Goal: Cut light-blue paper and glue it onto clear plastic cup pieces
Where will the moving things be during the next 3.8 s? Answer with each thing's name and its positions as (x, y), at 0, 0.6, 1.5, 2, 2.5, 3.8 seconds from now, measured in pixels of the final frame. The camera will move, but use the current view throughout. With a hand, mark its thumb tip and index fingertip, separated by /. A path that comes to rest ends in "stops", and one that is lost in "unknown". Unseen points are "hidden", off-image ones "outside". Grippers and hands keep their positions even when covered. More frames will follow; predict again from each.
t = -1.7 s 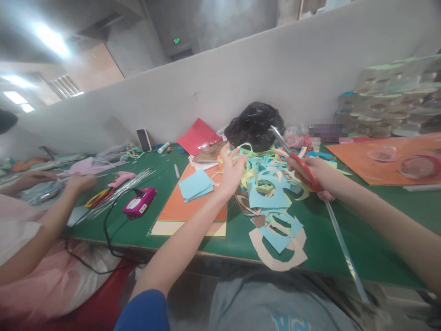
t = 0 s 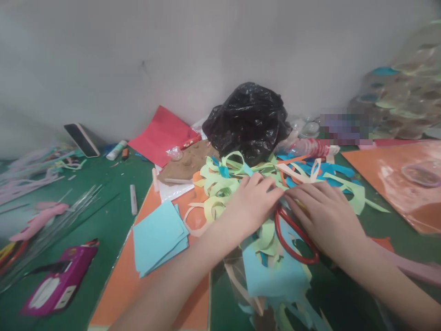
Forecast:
left hand: (274, 199)/(276, 195) (291, 202)/(283, 199) (250, 173)/(249, 179) (248, 172)/(249, 176) (246, 171)/(249, 176) (220, 165)/(249, 150)
right hand: (290, 201)/(287, 202) (298, 202)/(293, 199) (278, 144)/(287, 139) (277, 146)/(281, 147) (277, 136)/(281, 135) outside

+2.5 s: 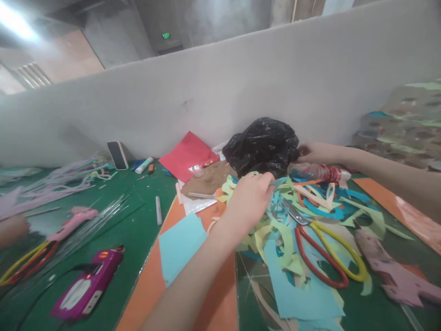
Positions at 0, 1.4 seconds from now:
left hand: (271, 186)/(272, 191) (262, 175)/(284, 166)
right hand: (293, 159)/(295, 158) outside

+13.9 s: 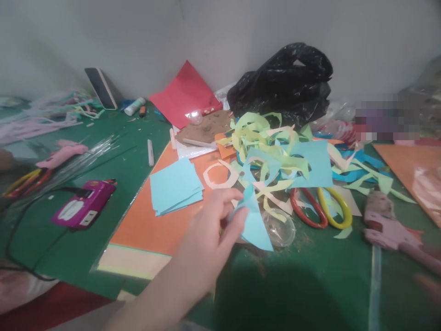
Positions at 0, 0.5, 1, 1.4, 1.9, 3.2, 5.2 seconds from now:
rounded light-blue paper piece: (254, 222) (301, 246) (313, 257) (286, 230) (279, 228) (271, 223) (318, 242)
left hand: (241, 213)/(242, 204) (313, 308)/(299, 268) (301, 274)/(300, 278) (265, 221)/(265, 233) (260, 218)/(260, 225) (227, 204)/(240, 220) (312, 256)/(304, 239)

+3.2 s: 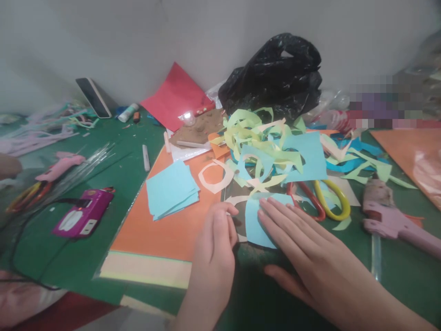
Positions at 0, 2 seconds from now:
rounded light-blue paper piece: (266, 221) (315, 237)
left hand: (219, 205)/(236, 220) (309, 251)/(301, 235)

